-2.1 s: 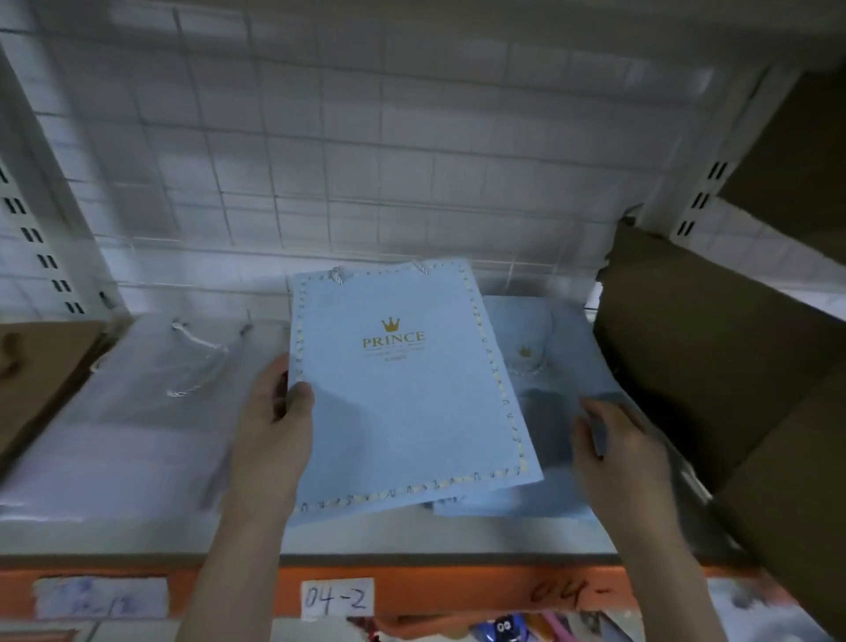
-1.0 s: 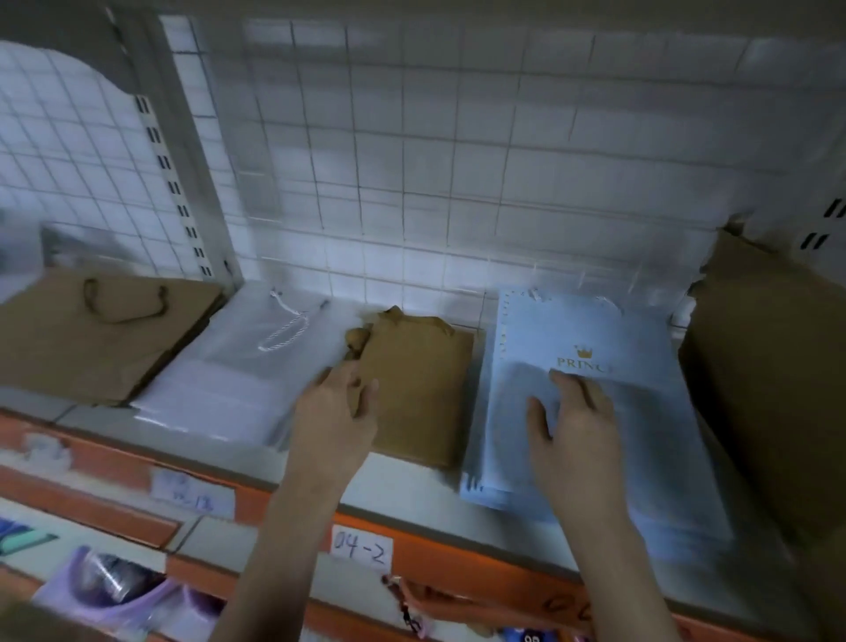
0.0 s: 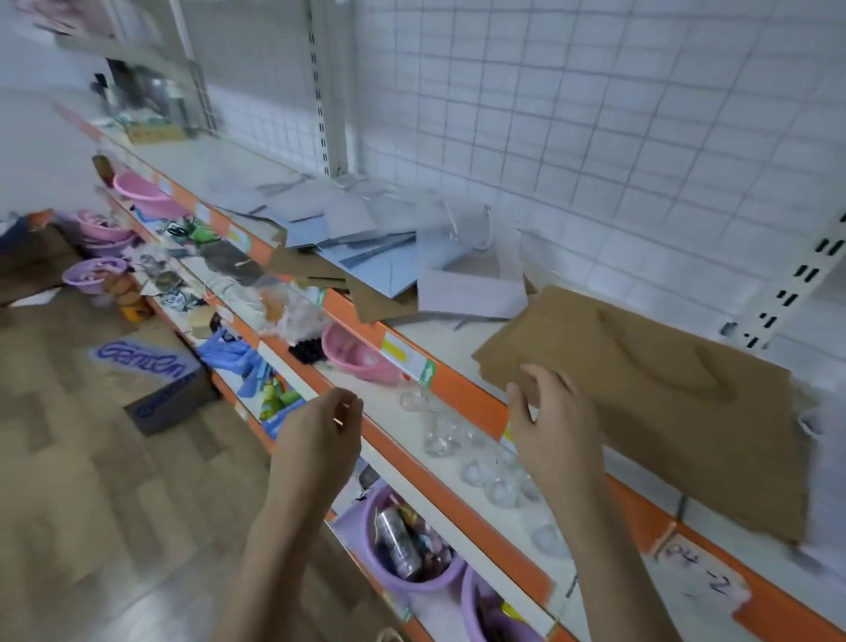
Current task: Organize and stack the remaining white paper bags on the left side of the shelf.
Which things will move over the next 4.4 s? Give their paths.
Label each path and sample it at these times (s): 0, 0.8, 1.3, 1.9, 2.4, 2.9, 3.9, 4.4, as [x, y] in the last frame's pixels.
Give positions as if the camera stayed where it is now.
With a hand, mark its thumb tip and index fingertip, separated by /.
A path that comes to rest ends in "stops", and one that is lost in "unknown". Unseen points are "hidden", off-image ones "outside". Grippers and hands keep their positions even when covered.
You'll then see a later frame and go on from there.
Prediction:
translucent white gift bag: [469, 261] [469, 261] [449, 269] [426, 247] [412, 239] [397, 241] [428, 231] [594, 315]
translucent white gift bag: [301, 200] [301, 200] [301, 200] [301, 200] [301, 200] [294, 185] [336, 97] [495, 149]
left hand: [353, 392]/[356, 391] [350, 219]/[354, 226] [360, 212]/[366, 217] [342, 205]/[351, 199] [344, 212]/[346, 208] [331, 185]/[328, 169] [310, 123]/[327, 124] [443, 177]/[459, 181]
right hand: [514, 383]/[523, 365] [435, 259]/[504, 239] [430, 259]/[506, 241] [444, 221]/[466, 236] [433, 224]/[425, 230] [413, 232]/[412, 242] [448, 234]/[435, 240] [644, 324]/[632, 330]

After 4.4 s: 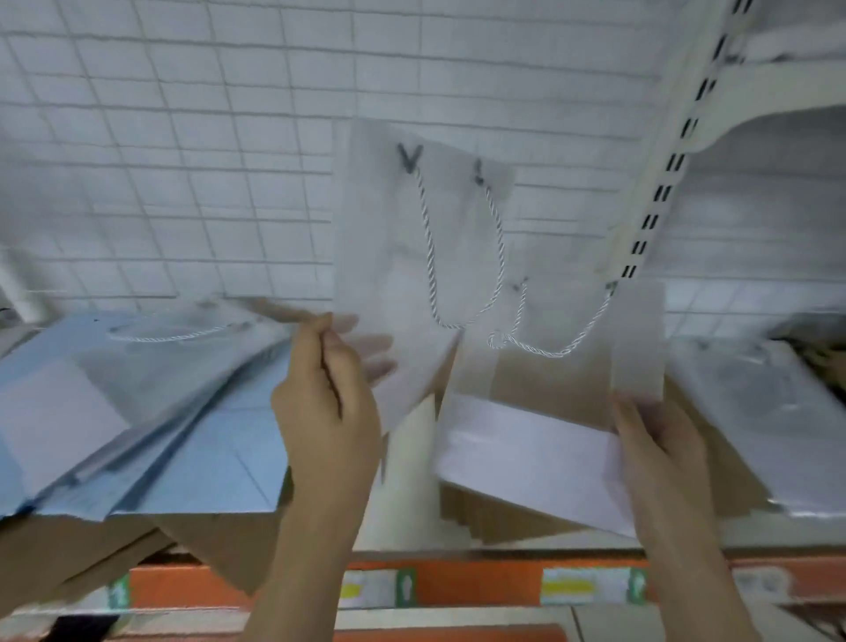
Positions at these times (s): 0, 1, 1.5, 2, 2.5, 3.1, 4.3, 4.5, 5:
translucent white gift bag: [553, 397] [789, 391] [808, 421] outside hidden hidden hidden hidden hidden
translucent white gift bag: [410, 271] [614, 328] [725, 394] outside [835, 415] outside stops
translucent white gift bag: [126, 384] [126, 384] [126, 384] [126, 384] [126, 384] [126, 384] [133, 379] [154, 383] [197, 424]
left hand: [327, 329]/[355, 324] [554, 332]/[548, 350] [646, 402]/[651, 417] [748, 381]/[739, 375] [739, 395]/[696, 366] [519, 507]/[515, 515] outside outside outside
right hand: [617, 392]/[610, 403] outside outside outside outside [661, 448]/[657, 433] [128, 403]/[194, 420] [187, 390]/[214, 401] [246, 428]/[283, 418]

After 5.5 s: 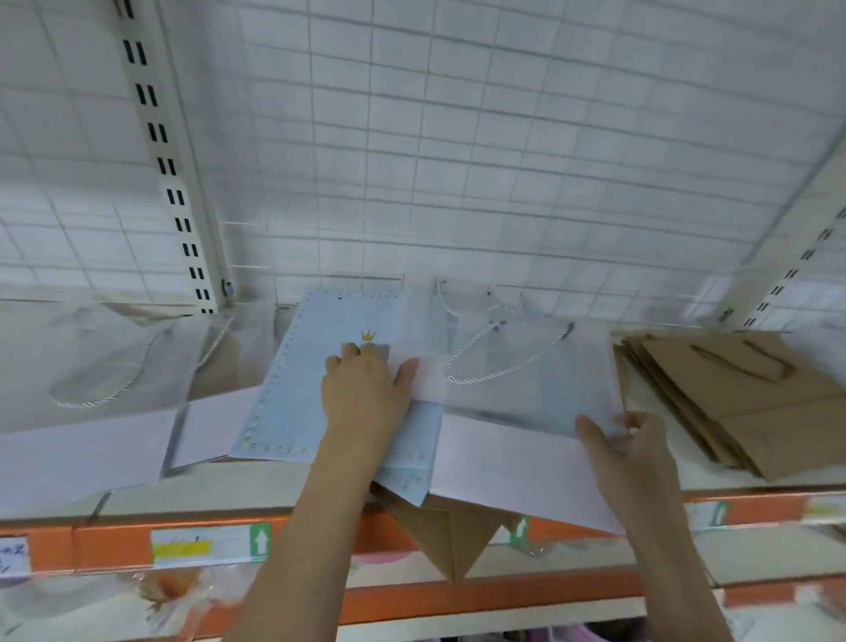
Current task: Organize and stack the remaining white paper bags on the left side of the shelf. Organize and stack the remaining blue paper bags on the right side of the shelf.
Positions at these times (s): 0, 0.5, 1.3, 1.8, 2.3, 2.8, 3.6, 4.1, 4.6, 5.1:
translucent white gift bag: [531, 417] [613, 403] outside outside outside outside hidden hidden hidden hidden
translucent white gift bag: [456, 344] [484, 339] [717, 337] [785, 336] outside outside outside stops
light blue PRINCE paper bag: [330, 377] [330, 377] [330, 377] [330, 377] [330, 377] [330, 377] [330, 377] [330, 377] [330, 377] [369, 384]
left hand: [408, 355]/[369, 355] [454, 362]/[438, 356] [716, 382]/[721, 338] [798, 378]/[794, 342] outside outside outside/[813, 424] [571, 508]/[566, 506] [418, 419]/[405, 419] [321, 386]/[263, 370]
right hand: [582, 415]/[614, 416] [663, 397]/[694, 399] outside outside outside outside outside [671, 441]/[663, 441] [554, 367]/[542, 362] [497, 361]/[494, 362]

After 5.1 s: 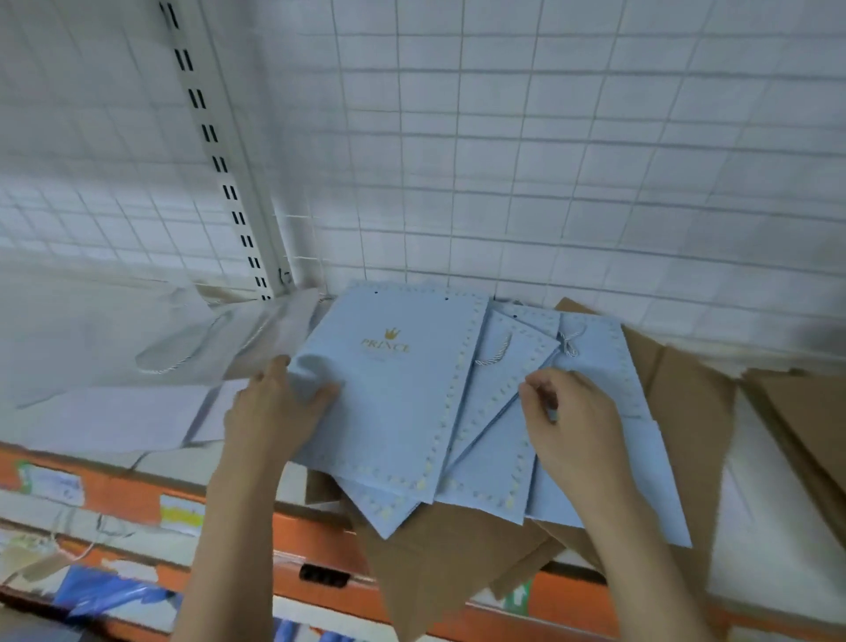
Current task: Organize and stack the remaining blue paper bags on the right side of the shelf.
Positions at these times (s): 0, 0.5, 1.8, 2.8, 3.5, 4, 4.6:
light blue PRINCE paper bag: [383, 387] [388, 369] [625, 418] outside outside outside outside
light blue PRINCE paper bag: [482, 384] [482, 384] outside outside outside outside outside
left hand: [331, 383]/[284, 360] [338, 376]/[297, 358] [564, 399]/[536, 390] outside outside outside outside
right hand: [524, 382]/[524, 381] [510, 416]/[513, 430] outside outside outside outside outside

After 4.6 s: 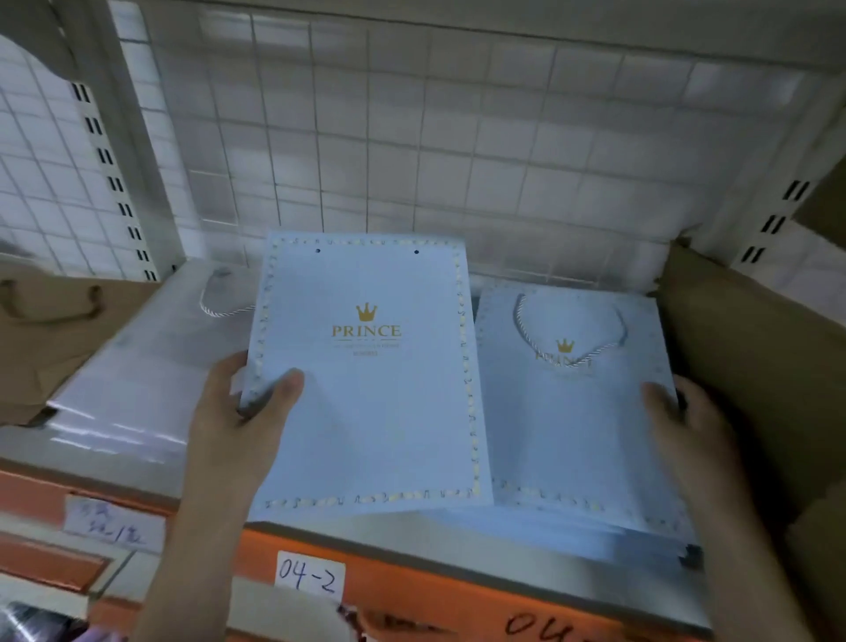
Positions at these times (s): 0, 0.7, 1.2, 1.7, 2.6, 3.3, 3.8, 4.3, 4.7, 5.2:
light blue PRINCE paper bag: [366, 373] [534, 398] [626, 372] stops
light blue PRINCE paper bag: [579, 404] [575, 520] hidden hidden hidden hidden hidden hidden hidden hidden
light blue PRINCE paper bag: outside outside outside outside outside outside outside outside outside [86, 355]
left hand: [297, 370]/[268, 349] [489, 394]/[464, 358] [350, 378]/[341, 392] outside outside outside outside outside outside outside
right hand: [648, 378]/[647, 372] [662, 404]/[659, 404] [526, 395]/[534, 382] outside outside outside outside outside outside outside

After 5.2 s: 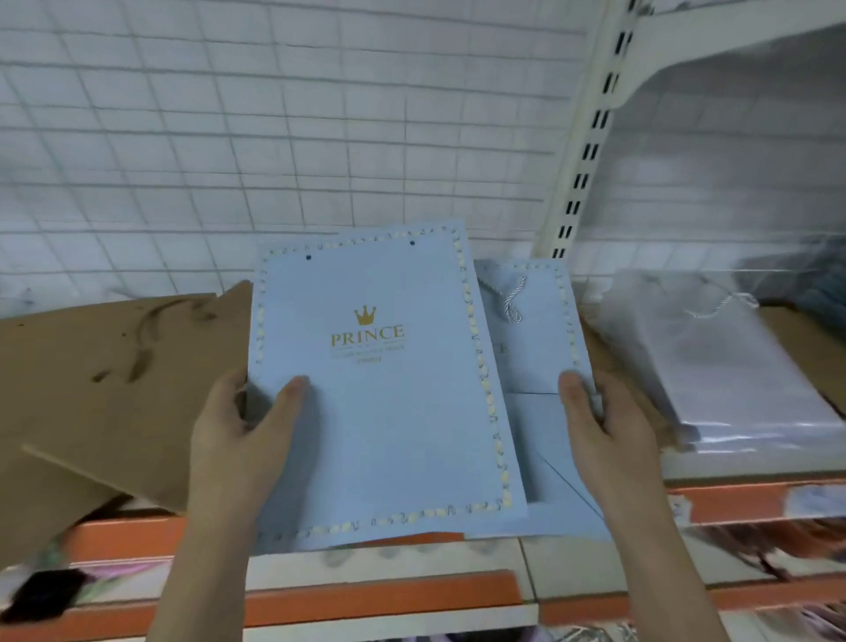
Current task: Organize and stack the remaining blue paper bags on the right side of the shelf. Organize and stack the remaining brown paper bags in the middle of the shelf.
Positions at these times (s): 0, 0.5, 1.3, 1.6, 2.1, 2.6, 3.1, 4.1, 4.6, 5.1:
light blue PRINCE paper bag: [377, 390] [494, 359] outside outside outside outside outside outside hidden hidden
light blue PRINCE paper bag: [535, 397] [633, 381] outside outside outside outside outside hidden hidden hidden
left hand: [296, 377]/[274, 365] [401, 346]/[372, 333] [753, 380]/[719, 369] [765, 375]/[745, 362] outside outside outside [825, 453]/[777, 451] outside outside
right hand: [566, 373]/[558, 384] [662, 371]/[656, 350] outside outside outside outside outside outside [538, 535]/[518, 511] [212, 479]/[213, 469]

